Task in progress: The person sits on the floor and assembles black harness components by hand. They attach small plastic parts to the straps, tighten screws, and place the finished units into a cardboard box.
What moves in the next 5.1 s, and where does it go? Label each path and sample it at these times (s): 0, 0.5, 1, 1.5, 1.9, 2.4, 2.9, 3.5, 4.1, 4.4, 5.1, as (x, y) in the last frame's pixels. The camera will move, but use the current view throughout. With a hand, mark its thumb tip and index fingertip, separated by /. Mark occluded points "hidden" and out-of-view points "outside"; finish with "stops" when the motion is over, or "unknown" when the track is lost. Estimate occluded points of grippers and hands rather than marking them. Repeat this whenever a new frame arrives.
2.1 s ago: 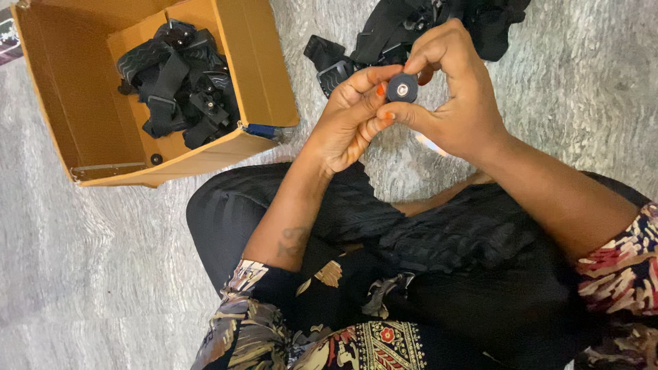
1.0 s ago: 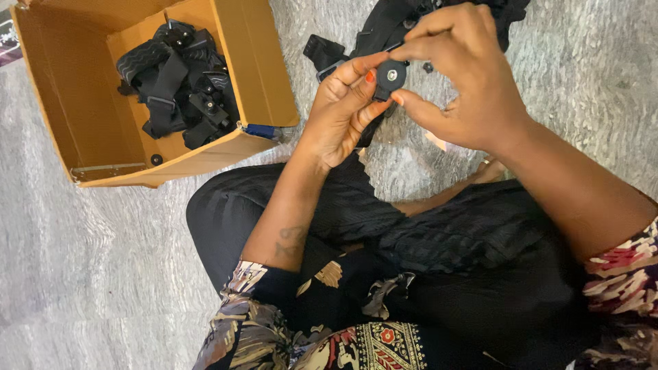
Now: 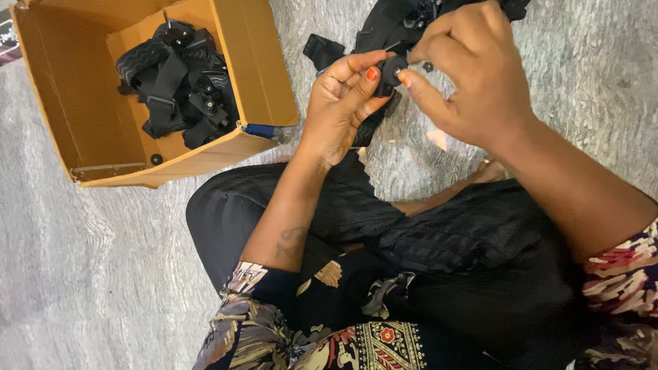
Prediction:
round black mount adapter: (392, 73) (393, 70) (393, 68) (392, 68) (393, 64) (399, 59) (412, 79) (414, 84) (406, 77) (411, 83) (410, 65)
left hand: (374, 73)/(382, 57) (373, 72)/(380, 55) (374, 71)/(381, 54) (375, 69)/(380, 53) (383, 76)/(381, 50) (391, 78)/(397, 58) (404, 92)/(417, 115) (422, 108)/(400, 90) (409, 96)/(396, 113) (418, 103)/(395, 107) (405, 89)/(393, 96)
right hand: (402, 75)/(419, 63) (413, 74)/(420, 58) (422, 63)/(419, 58) (410, 74)/(411, 54) (396, 81)/(405, 57) (404, 73)/(413, 51) (409, 72)/(444, 74) (430, 57)/(435, 98) (404, 73)/(441, 71) (413, 70)/(438, 83) (440, 32)/(434, 83)

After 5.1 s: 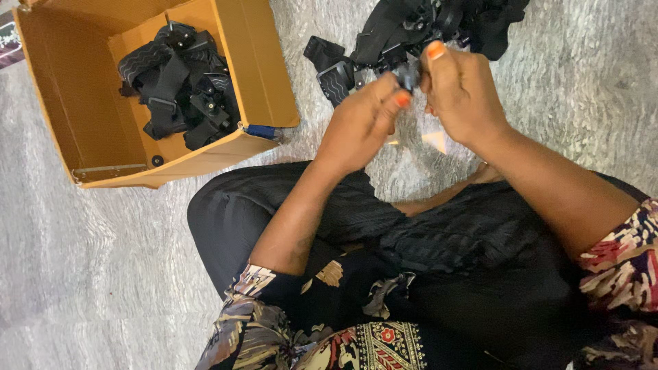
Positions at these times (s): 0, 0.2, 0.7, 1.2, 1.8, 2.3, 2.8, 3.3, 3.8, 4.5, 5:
round black mount adapter: (408, 76) (329, 26) hidden hidden hidden hidden hidden hidden hidden outside outside
small black round nut: hidden hidden hidden (428, 68) (395, 78) (392, 74) hidden hidden hidden hidden hidden
black phone clamp: hidden hidden hidden hidden hidden hidden outside outside outside outside (455, 0)
black strap harness: (383, 33) (383, 33) (383, 33) (383, 33) (383, 33) (383, 33) (383, 33) (383, 33) (396, 24) (402, 28) (448, 20)
left hand: (404, 98)/(392, 105) (319, 51)/(347, 60) (276, 35)/(284, 4) (360, 61)/(360, 44) (382, 84)/(379, 54) (391, 84)/(392, 69) (246, 42)/(271, 29) (347, 61)/(351, 52) (351, 62)/(356, 49) (352, 65)/(357, 54) (360, 66)/(365, 53)
right hand: (437, 45)/(431, 93) (441, 37)/(427, 70) (425, 58)/(432, 55) (437, 98)/(419, 83) (404, 79)/(396, 64) (404, 69)/(403, 70) (413, 90)/(390, 47) (404, 90)/(398, 50) (419, 77)/(390, 51) (407, 49)/(407, 33) (429, 23)/outside

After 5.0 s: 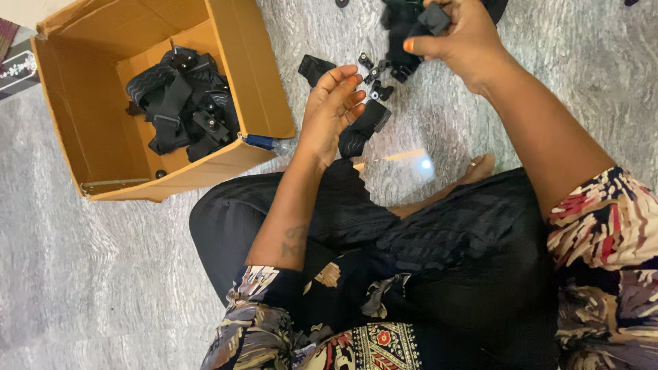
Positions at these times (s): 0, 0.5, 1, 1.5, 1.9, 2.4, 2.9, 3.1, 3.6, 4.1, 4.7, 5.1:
small black round nut: hidden hidden hidden hidden hidden hidden hidden hidden hidden hidden (350, 90) (353, 115)
black phone clamp: (430, 23) (425, 24) (395, 58) (370, 63) (361, 69) (357, 78) (356, 75) (355, 72) (354, 74) (366, 64) (399, 62) (389, 82)
left hand: (350, 81)/(355, 71) (349, 81)/(354, 69) (362, 86)/(345, 59) (337, 67)/(347, 68) (326, 62)/(340, 76) (322, 62)/(331, 76) (317, 61)/(327, 72) (315, 58)/(322, 73) (316, 60)/(330, 78) (329, 61)/(339, 66) (374, 90)/(364, 91) (340, 73)/(376, 107)
right hand: (410, 43)/(422, 12) (444, 4)/(441, 5) (430, 36)/(404, 18) (405, 53)/(391, 33) (396, 73)/(396, 50) (392, 97)/(406, 82) (390, 96)/(400, 79) (395, 65)/(395, 94) (388, 72)/(398, 96) (406, 51)/(413, 82) (440, 26)/(446, 70) (427, 35)/(450, 73)

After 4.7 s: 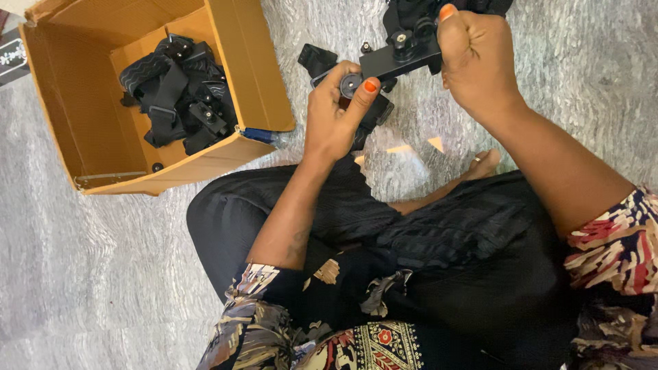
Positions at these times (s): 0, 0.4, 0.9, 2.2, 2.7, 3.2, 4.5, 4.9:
small black round nut: (351, 85) (354, 111) (348, 73) (347, 102) hidden hidden hidden hidden
black phone clamp: (401, 56) (391, 77) (391, 46) (390, 81) (392, 82) (381, 79) stops
left hand: (376, 85)/(365, 86) (340, 67)/(377, 103) (353, 73)/(356, 60) (382, 96)/(352, 69) (377, 90)/(382, 72) (357, 71)/(373, 65) stops
right hand: (444, 18)/(450, 64) (431, 27)/(454, 67) (432, 27)/(432, 34) (420, 57)/(416, 47) (430, 37)/(425, 21) (423, 62)/(421, 64) (424, 56)/(413, 53) (412, 63)/(414, 64)

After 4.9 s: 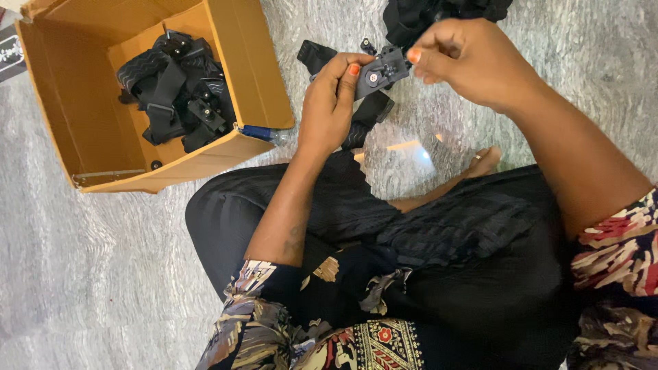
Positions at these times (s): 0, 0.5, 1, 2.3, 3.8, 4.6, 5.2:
left hand: (354, 64)/(368, 60) (355, 65)/(368, 60) (353, 64)/(367, 59) (355, 64)/(367, 61) (348, 65)/(364, 61) (344, 65)/(351, 57) (344, 70)/(340, 53)
right hand: (413, 57)/(415, 58) (411, 53)/(413, 65) (418, 40)/(416, 51) (422, 35)/(416, 38) (414, 39)/(416, 23) (430, 70)/(413, 44) (422, 48)/(417, 60)

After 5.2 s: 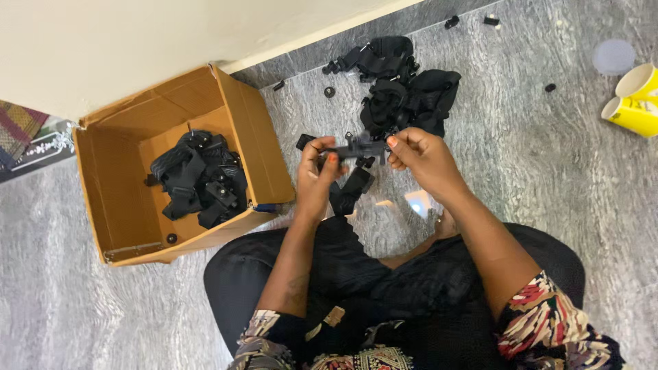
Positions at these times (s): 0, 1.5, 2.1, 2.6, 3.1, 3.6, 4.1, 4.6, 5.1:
right hand: (391, 142)/(388, 149) (396, 159)/(389, 148) (408, 152)/(396, 144) (398, 156)/(391, 147) (397, 162)/(391, 149) (393, 148)/(387, 161) (399, 144)/(390, 138) (387, 154)/(382, 139) (380, 140)/(378, 140)

